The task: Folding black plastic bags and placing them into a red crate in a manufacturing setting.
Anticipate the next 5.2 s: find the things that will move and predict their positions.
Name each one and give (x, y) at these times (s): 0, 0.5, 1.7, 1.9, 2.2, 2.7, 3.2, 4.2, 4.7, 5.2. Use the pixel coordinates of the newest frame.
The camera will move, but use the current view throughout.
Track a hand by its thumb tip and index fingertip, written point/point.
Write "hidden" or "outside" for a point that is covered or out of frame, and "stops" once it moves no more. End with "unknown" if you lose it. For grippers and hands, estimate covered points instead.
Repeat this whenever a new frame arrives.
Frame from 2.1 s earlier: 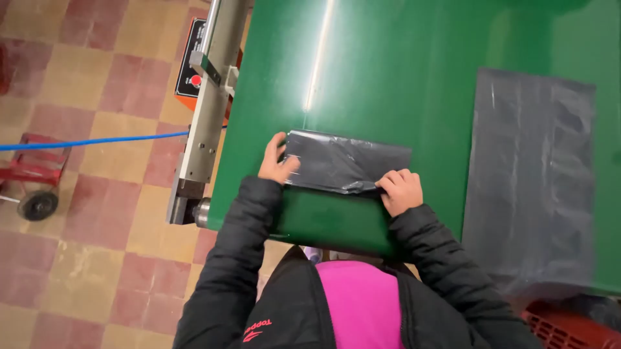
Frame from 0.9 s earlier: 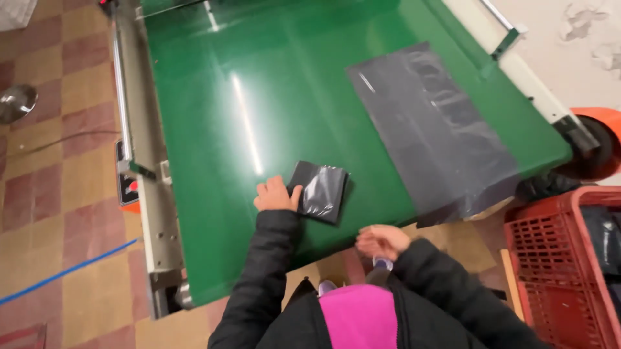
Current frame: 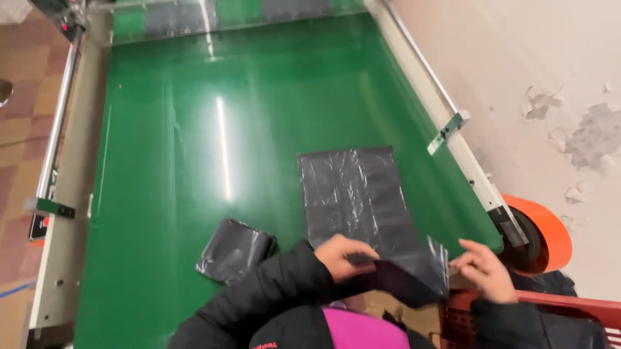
black plastic bag: (236, 251) (236, 251) (236, 251) (236, 251) (236, 251) (236, 251) (236, 251) (284, 240) (271, 236) outside
black plastic bag: (364, 218) (442, 100) (376, 144) (378, 133) (384, 152) (406, 171) (405, 200) (278, 215) (305, 226) outside
left hand: (371, 269)/(377, 259) (379, 230)/(384, 223) (342, 169)/(330, 160) (303, 157)/(326, 164) (299, 163)/(318, 171) (348, 225)/(347, 223) (372, 195)/(367, 205) (269, 211)/(253, 208) (275, 223)/(267, 212) (523, 301)/(547, 286)
right hand: (463, 268)/(460, 242) (425, 240)/(380, 219) (383, 154)/(386, 145) (386, 137)/(386, 133) (409, 195)/(405, 192) (396, 224)/(386, 208) (413, 228)/(407, 225) (299, 226)/(305, 212) (304, 236)/(327, 198) outside

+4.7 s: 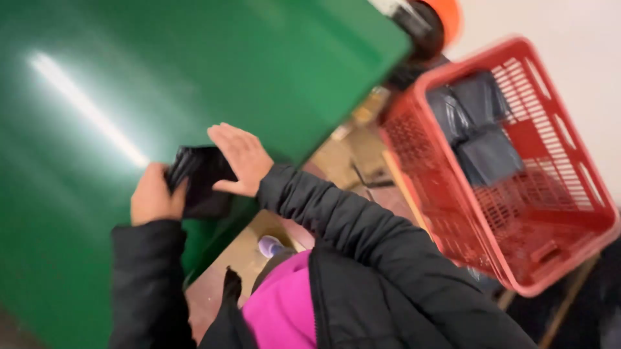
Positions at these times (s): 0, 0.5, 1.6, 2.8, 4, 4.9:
black plastic bag: (200, 186) (501, 172) hidden hidden hidden hidden
black plastic bag: (204, 179) (482, 171) (517, 167) hidden hidden hidden
black plastic bag: hidden hidden (143, 196) (211, 206) (186, 191) (220, 195)
left hand: (186, 179)/(169, 172) (466, 145)/(489, 121) (314, 217)/(301, 200) (184, 281)/(226, 292) (184, 214)/(162, 203) (181, 280)/(161, 270)
right hand: (222, 180)/(220, 126) (511, 176)/(505, 180) (550, 140)/(579, 122) (303, 238)/(286, 236) (171, 131)/(163, 121) (244, 211)/(231, 210)

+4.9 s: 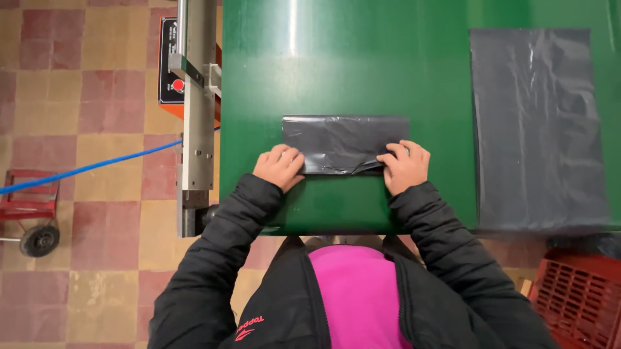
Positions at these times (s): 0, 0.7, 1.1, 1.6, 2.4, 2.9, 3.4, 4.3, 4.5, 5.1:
black plastic bag: (344, 144) (355, 175) (384, 178) (395, 72) stops
black plastic bag: (539, 129) (539, 129) (539, 129) (560, 151) (530, 60) (533, 58) (541, 41) (575, 73) (545, 86) (566, 94)
left hand: (300, 177)/(300, 158) (331, 166)/(320, 164) (394, 193)/(385, 166) (529, 236)/(550, 233) (477, 8)/(465, 9) (467, 1)/(454, 8) (476, 18)/(489, 29) (530, 91)/(519, 105) (509, 54)/(495, 83) (536, 93)/(522, 86)
right hand: (386, 168)/(381, 159) (370, 185)/(361, 176) (448, 244)/(427, 247) (558, 261)/(554, 238) (597, 17)/(605, 9) (575, 15)/outside outside (524, 130)/(523, 118) (549, 114)/(535, 110) (575, 99)/(581, 81)

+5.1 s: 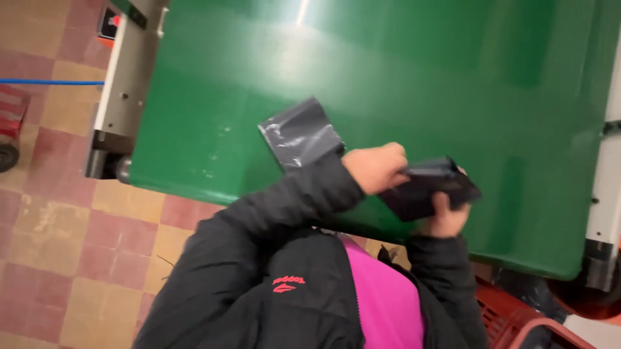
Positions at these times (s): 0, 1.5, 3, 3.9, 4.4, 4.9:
black plastic bag: (301, 135) outside hidden hidden hidden hidden
black plastic bag: (427, 188) outside hidden hidden hidden hidden
black plastic bag: hidden hidden (287, 94) (284, 96) (277, 96) (289, 110)
left hand: (406, 181)/(399, 171) (500, 265)/(523, 265) (234, 175)/(239, 163) (230, 66)/(221, 71) (264, 75)/(256, 65) (208, 62)/(248, 69)
right hand: (437, 193)/(446, 177) outside (315, 191)/(305, 176) (327, 49)/(331, 44) (317, 53)/(321, 43) (317, 111)/(315, 106)

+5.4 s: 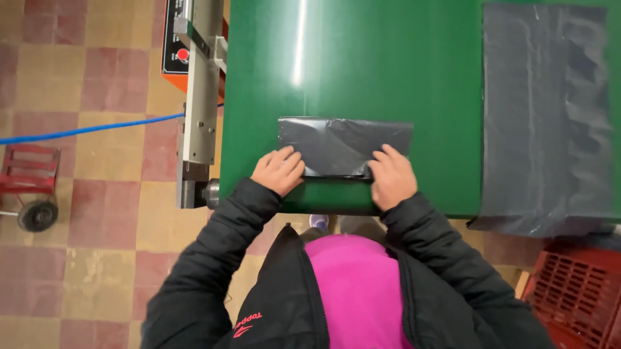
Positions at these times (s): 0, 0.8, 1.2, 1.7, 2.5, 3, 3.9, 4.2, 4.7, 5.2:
black plastic bag: (344, 148) (356, 197) (389, 113) stops
black plastic bag: (546, 118) (546, 118) (505, 119) (518, 132) (485, 83) (495, 77) (530, 90) (513, 101) (538, 110) (400, 104)
left hand: (297, 179)/(300, 157) (322, 176)/(310, 180) (474, 225)/(493, 211) (550, 208)/(556, 202) (432, 22)/(422, 25) (411, 41)/(446, 43) (485, 132)/(487, 126) (505, 95)/(491, 99) (541, 84)/(526, 80) (381, 84)/(367, 82)
right hand: (381, 174)/(372, 163) (373, 209)/(366, 201) (484, 227)/(488, 206) outside (551, 16)/outside (594, 25)/(597, 19) (516, 141)/(514, 120) (527, 133)/(521, 128) (548, 130)/(551, 135) (416, 122)/(429, 100)

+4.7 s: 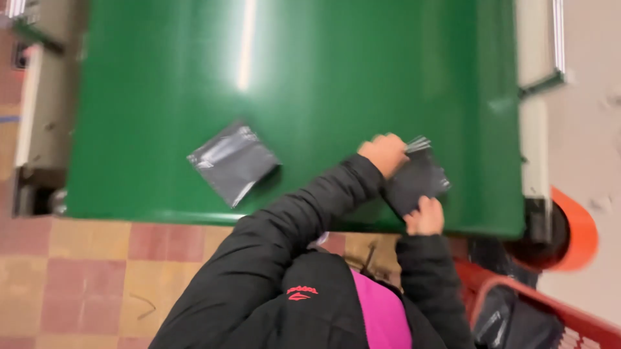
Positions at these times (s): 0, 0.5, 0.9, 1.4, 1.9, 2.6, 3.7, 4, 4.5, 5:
black plastic bag: (234, 163) (234, 163) (250, 157) (380, 210) outside outside hidden hidden hidden hidden
black plastic bag: (415, 179) (293, 153) (282, 151) (333, 184) outside (505, 327) (525, 302) stops
left hand: (407, 160)/(397, 154) (260, 133)/(251, 128) (263, 137)/(247, 121) (342, 184)/(358, 174) outside outside outside (169, 233)/(178, 217) (121, 203)/(131, 197) (87, 263)/(105, 263)
right hand: (424, 198)/(427, 202) (293, 174)/(308, 155) (276, 161)/(297, 147) (353, 209)/(397, 177) outside outside outside (400, 304)/(418, 287) (405, 296)/(415, 282) outside

